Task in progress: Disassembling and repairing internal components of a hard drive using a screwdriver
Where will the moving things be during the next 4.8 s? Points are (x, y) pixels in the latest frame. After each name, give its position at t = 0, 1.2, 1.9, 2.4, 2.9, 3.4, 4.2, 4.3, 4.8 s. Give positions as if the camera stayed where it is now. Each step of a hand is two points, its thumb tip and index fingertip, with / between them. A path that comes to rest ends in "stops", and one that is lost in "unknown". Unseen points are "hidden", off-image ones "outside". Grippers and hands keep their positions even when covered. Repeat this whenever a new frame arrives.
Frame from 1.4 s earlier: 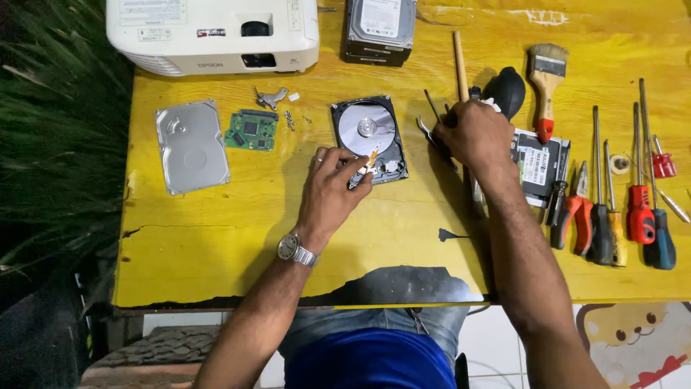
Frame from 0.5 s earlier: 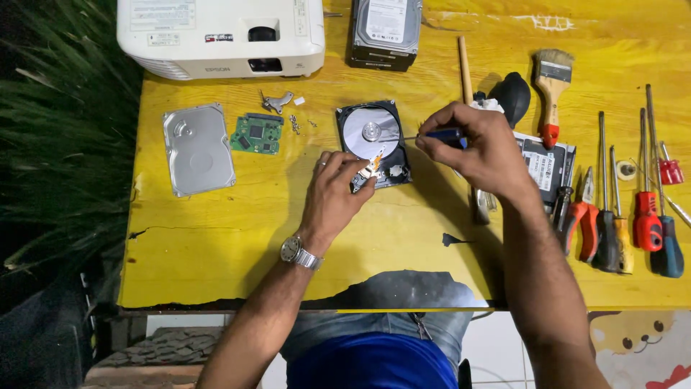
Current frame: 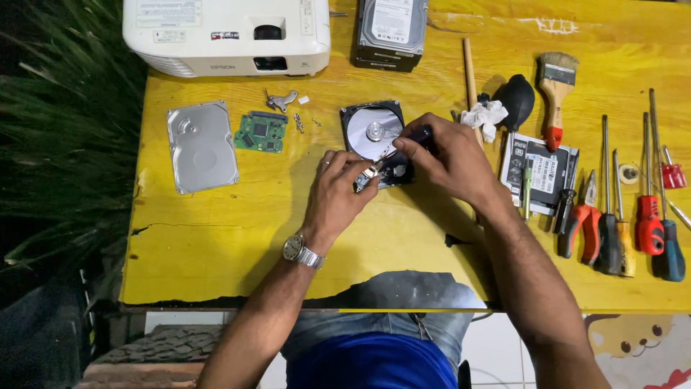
left hand: (376, 178)/(372, 164) (376, 182)/(368, 172) (377, 184)/(365, 174) (378, 183)/(365, 176) (377, 183)/(363, 178) (380, 183)/(368, 173) stops
right hand: (401, 142)/(405, 135) (379, 155)/(413, 151) (396, 154)/(412, 145) (394, 155)/(416, 148) (388, 163)/(403, 141) (379, 163)/(409, 145) (389, 169)/(408, 143) (389, 164)/(409, 152) (399, 152)/(409, 144)

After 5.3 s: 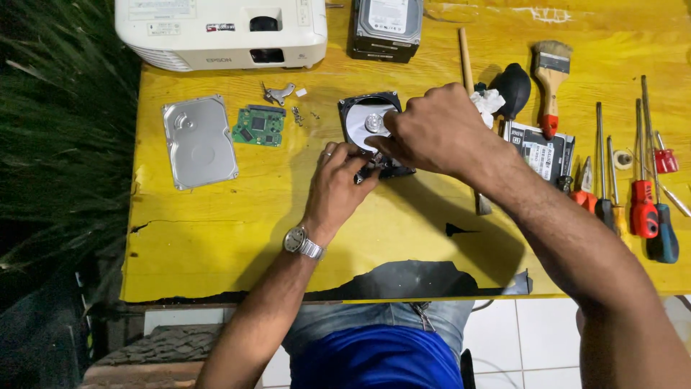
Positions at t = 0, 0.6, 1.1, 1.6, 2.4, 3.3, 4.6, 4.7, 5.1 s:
blue-handled screwdriver: hidden hidden hidden hidden hidden (403, 127) (426, 196) stops
left hand: (379, 171)/(369, 164) (380, 172)/(370, 163) (379, 174)/(368, 167) (378, 174)/(367, 168) (375, 170)/(372, 167) (372, 167)/(370, 165) (368, 165)/(372, 161) stops
right hand: (397, 146)/(414, 137) (396, 147)/(405, 131) (393, 146)/(404, 135) (401, 155)/(398, 131) (385, 147)/(385, 122) (394, 139)/(382, 116) (410, 158)/(413, 147) (406, 166)/(408, 152) (406, 167)/(403, 158)

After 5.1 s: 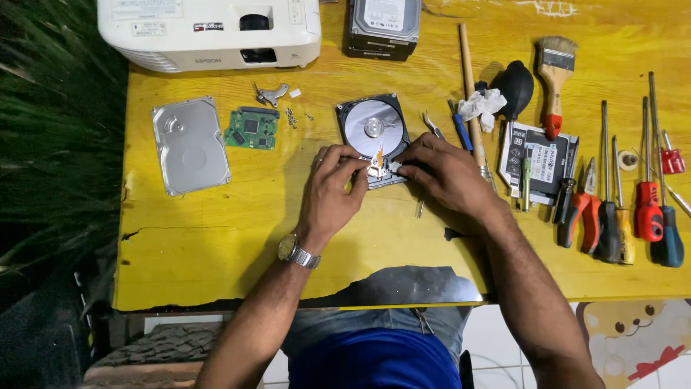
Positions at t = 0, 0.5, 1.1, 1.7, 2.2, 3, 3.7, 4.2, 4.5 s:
left hand: (362, 169)/(366, 165) (362, 168)/(367, 164) (362, 168)/(367, 164) (363, 169)/(367, 165) (363, 168)/(368, 165) (363, 169)/(367, 165) (364, 169)/(367, 166) (366, 170)/(369, 166) (377, 171)/(380, 166)

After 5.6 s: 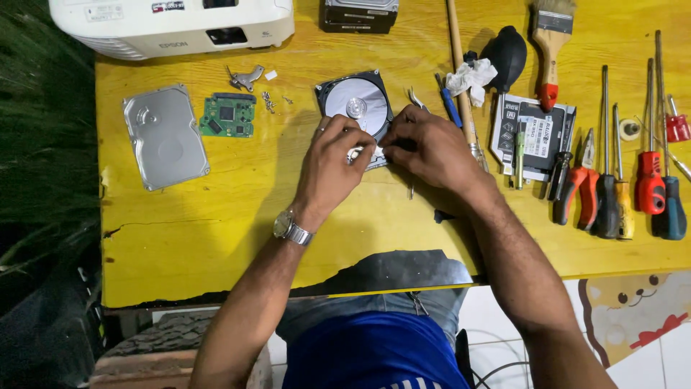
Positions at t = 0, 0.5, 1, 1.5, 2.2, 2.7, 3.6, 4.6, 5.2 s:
blue-handled screwdriver: (411, 189) (411, 189) (411, 189) (411, 189) (405, 149) (407, 149) (405, 147) (402, 147) (417, 132)
left hand: (369, 146)/(370, 144) (360, 160)/(376, 158) (361, 162)/(378, 159) (300, 127)/(326, 121) (258, 115)/(266, 109) (281, 118)/(291, 108) (271, 117)/(276, 110) (282, 112)/(277, 105) (288, 104)/(285, 108)
right hand: (387, 153)/(388, 144) (404, 132)/(407, 122) (382, 146)/(387, 134) (403, 126)/(408, 119) (414, 141)/(430, 130) (414, 136)/(426, 124) (413, 140)/(425, 125) (408, 140)/(420, 124) (429, 127)/(430, 118)

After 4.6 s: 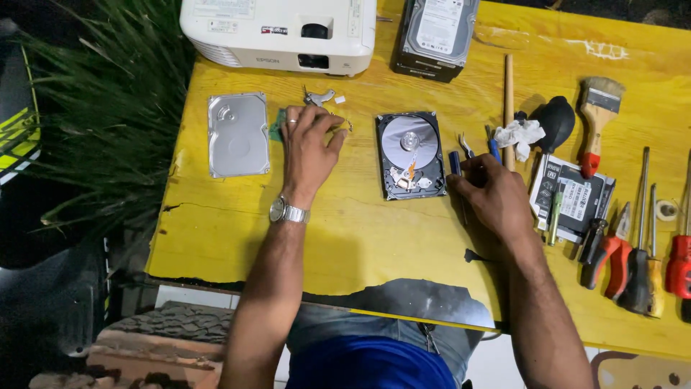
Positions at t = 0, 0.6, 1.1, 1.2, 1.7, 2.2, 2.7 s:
blue-handled screwdriver: (457, 182) (474, 170) (539, 143) (539, 149) (503, 173) (495, 169) (484, 167)
left hand: (343, 132)/(341, 125) (351, 127)/(349, 129) (414, 161)/(415, 154) (411, 162)/(410, 148) (406, 162)/(409, 161) (410, 161)/(415, 165) (411, 159)/(418, 163)
right hand: (451, 178)/(464, 166) (474, 171)/(475, 163) (525, 148)/(542, 143) (510, 152)/(532, 136) (474, 182)/(487, 172) (467, 179)/(480, 174) (454, 187)/(461, 185)

